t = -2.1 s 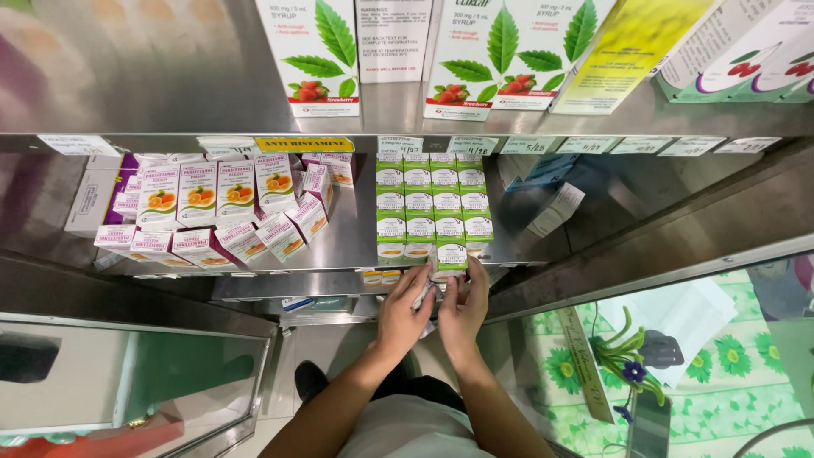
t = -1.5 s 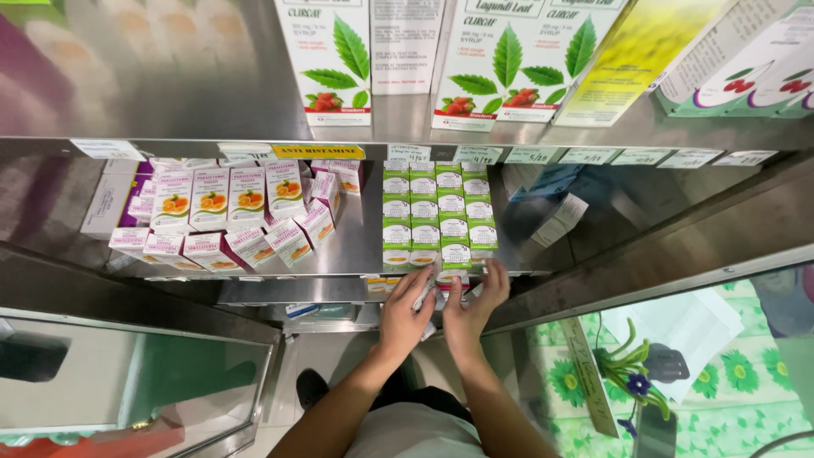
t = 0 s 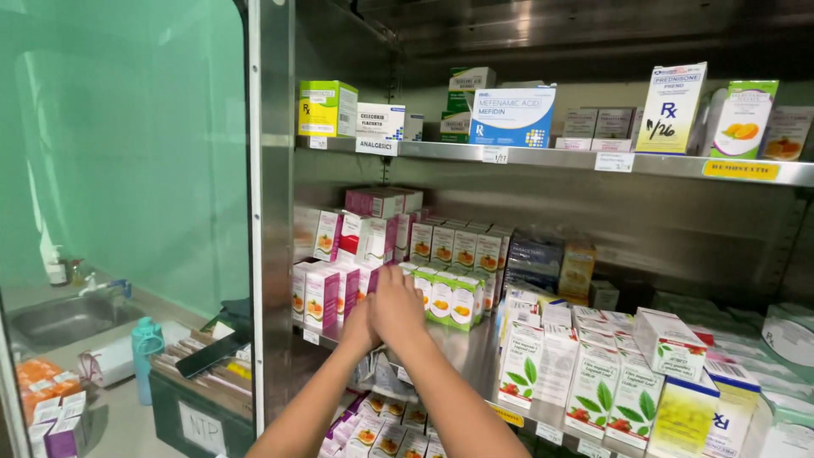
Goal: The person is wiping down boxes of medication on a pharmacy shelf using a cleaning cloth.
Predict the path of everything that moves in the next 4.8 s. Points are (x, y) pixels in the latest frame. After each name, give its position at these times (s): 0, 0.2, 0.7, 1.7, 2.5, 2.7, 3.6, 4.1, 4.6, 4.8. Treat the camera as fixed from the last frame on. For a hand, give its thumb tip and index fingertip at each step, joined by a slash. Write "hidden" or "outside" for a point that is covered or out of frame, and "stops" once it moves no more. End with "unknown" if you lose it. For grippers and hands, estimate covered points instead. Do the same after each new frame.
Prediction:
blue-gray cleaning cloth: (382, 373) (382, 373) (374, 373) outside outside outside outside outside outside outside
green and white medicine box with orange picture: (406, 272) (406, 272) (389, 281) outside outside outside outside outside outside outside
left hand: (385, 312)/(387, 306) (385, 320)/(384, 315) (382, 314)/(380, 302) outside outside outside outside outside outside outside
right hand: (378, 303)/(383, 276) (377, 291)/(392, 261) (385, 307)/(392, 279) outside outside outside outside outside outside outside

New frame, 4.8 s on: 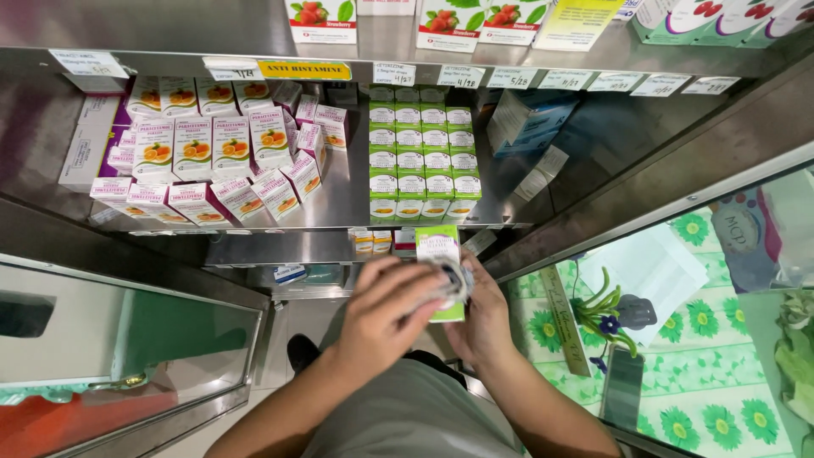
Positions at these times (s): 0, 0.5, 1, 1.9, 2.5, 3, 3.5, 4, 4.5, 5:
blue-gray cleaning cloth: (444, 284) (431, 278) (395, 272) (410, 327) (434, 336) (443, 322) (421, 280) (413, 292) (428, 275) (453, 281)
green and white medicine box with orange picture: (440, 274) (423, 272) (398, 305) (411, 335) (429, 340) (432, 331) (411, 320) (420, 302) (418, 313) (441, 308)
left hand: (439, 300)/(440, 278) (427, 292)/(426, 280) (397, 290)/(400, 271) (405, 344)/(418, 336) (430, 351)/(435, 340) (438, 337)/(445, 327) (419, 304)/(429, 293) (400, 306)/(410, 294) (412, 297)/(424, 288) (439, 300)/(453, 296)
right hand: (460, 281)/(443, 252) (444, 293)/(425, 247) (424, 317)/(398, 258) (434, 359)/(415, 294) (452, 365)/(427, 308) (457, 348)/(433, 287) (439, 329)/(414, 272) (447, 284)/(412, 270) (444, 284)/(413, 289) (467, 274)/(429, 249)

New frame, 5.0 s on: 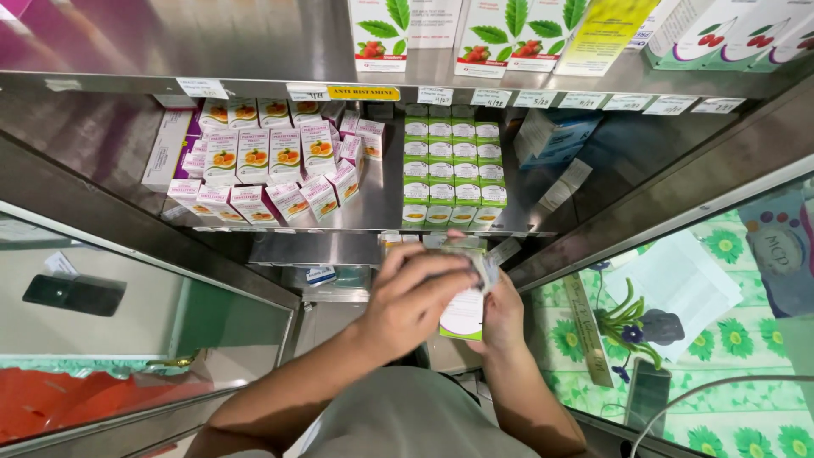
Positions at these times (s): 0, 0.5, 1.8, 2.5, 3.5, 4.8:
blue-gray cleaning cloth: (473, 267) (470, 275) (454, 266) (453, 272) (465, 247) (464, 271)
green and white medicine box with orange picture: (463, 295) (458, 293) (459, 267) (495, 247) (486, 225) (481, 199)
left hand: (460, 285)/(473, 280) (458, 292)/(462, 280) (440, 291)/(454, 282) (453, 270)/(461, 247) (471, 245)/(478, 213) (454, 282)/(469, 268)
right hand: (487, 265)/(453, 243) (483, 267)/(442, 257) (430, 278)/(463, 252) (480, 254)/(511, 245) (478, 232)/(505, 218) unknown

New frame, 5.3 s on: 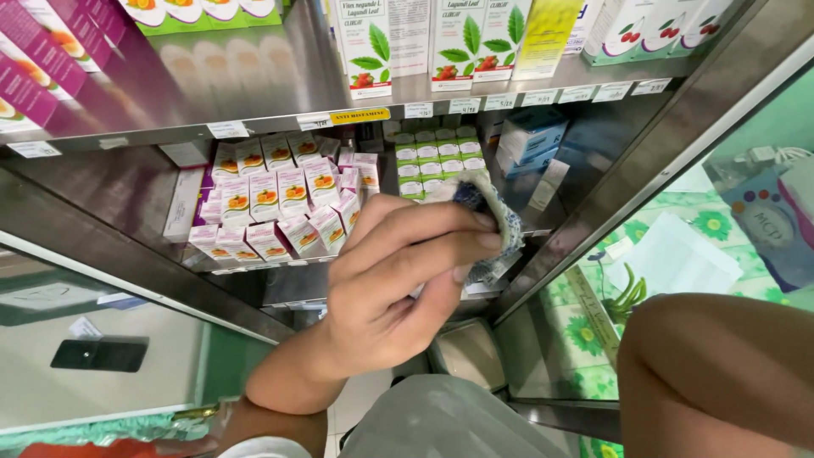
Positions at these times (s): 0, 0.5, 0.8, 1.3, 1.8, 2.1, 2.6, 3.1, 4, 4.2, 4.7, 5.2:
blue-gray cleaning cloth: (486, 226) (438, 225) (460, 236) (422, 270) (421, 273) (408, 286) (253, 297) outside outside outside (244, 388) (286, 420)
green and white medicine box with orange picture: hidden hidden hidden hidden hidden hidden outside outside outside outside (317, 372) (303, 426)
left hand: (455, 261)/(487, 248) (424, 255)/(443, 249) (453, 244)/(462, 236) (421, 258)/(426, 246) (416, 259)/(421, 245) (401, 283)/(403, 261) (246, 299)/(239, 276) (88, 4)/outside outside (106, 8)/outside (259, 393)/(242, 378) outside

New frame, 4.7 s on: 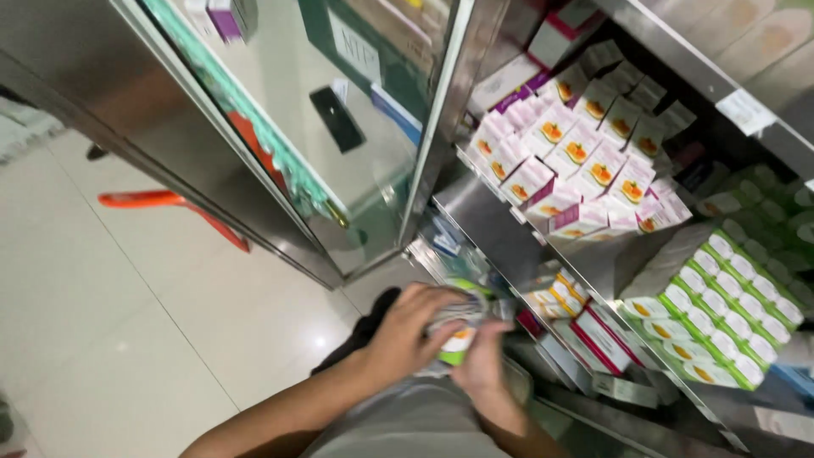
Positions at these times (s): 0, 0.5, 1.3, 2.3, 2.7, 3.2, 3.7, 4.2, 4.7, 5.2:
blue-gray cleaning cloth: (455, 313) (415, 336) (302, 363) (429, 353) (400, 351) (339, 417) outside outside outside outside
green and white medicine box with orange picture: (462, 326) (426, 359) (299, 387) (426, 376) (404, 367) (353, 388) outside outside outside outside
left hand: (463, 331)/(463, 304) (297, 302)/(299, 292) (304, 377)/(315, 373) (436, 365)/(448, 359) (408, 362)/(410, 350) (353, 421)/(357, 405) outside outside outside outside
right hand: (495, 318)/(458, 302) (438, 333)/(440, 323) (328, 406)/(354, 354) (465, 370)/(456, 329) (430, 354)/(415, 313) (382, 375)/(363, 331) (321, 451)/(291, 413) outside outside outside

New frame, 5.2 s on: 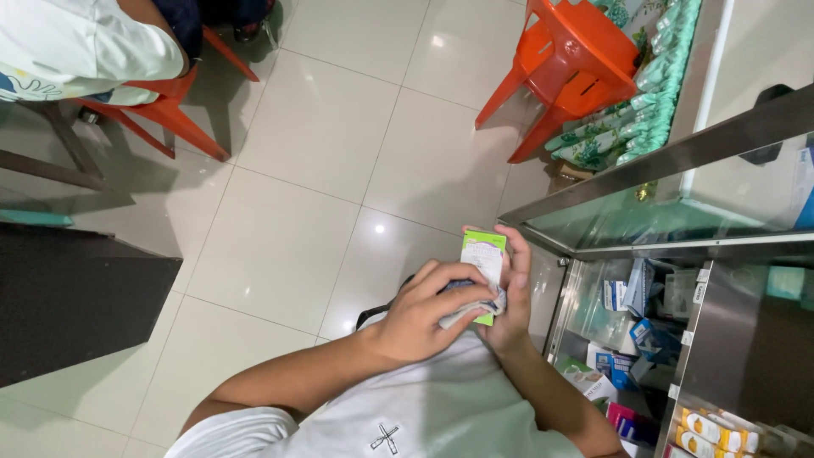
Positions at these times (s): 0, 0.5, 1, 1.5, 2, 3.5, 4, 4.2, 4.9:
blue-gray cleaning cloth: (477, 304) (471, 276) (481, 267) (491, 265) (575, 295) outside outside outside outside
green and white medicine box with orange picture: (481, 276) (478, 274) (480, 275) (483, 285) (543, 319) outside outside outside outside
left hand: (482, 303)/(495, 289) (477, 284)/(488, 268) (487, 274)/(499, 259) (497, 273)/(510, 261) (576, 303)/(593, 297) outside outside outside outside
right hand: (525, 278)/(501, 231) (519, 275)/(498, 228) (523, 273)/(503, 228) (527, 280)/(506, 236) (594, 324)/(584, 280) outside outside outside/(813, 445) outside

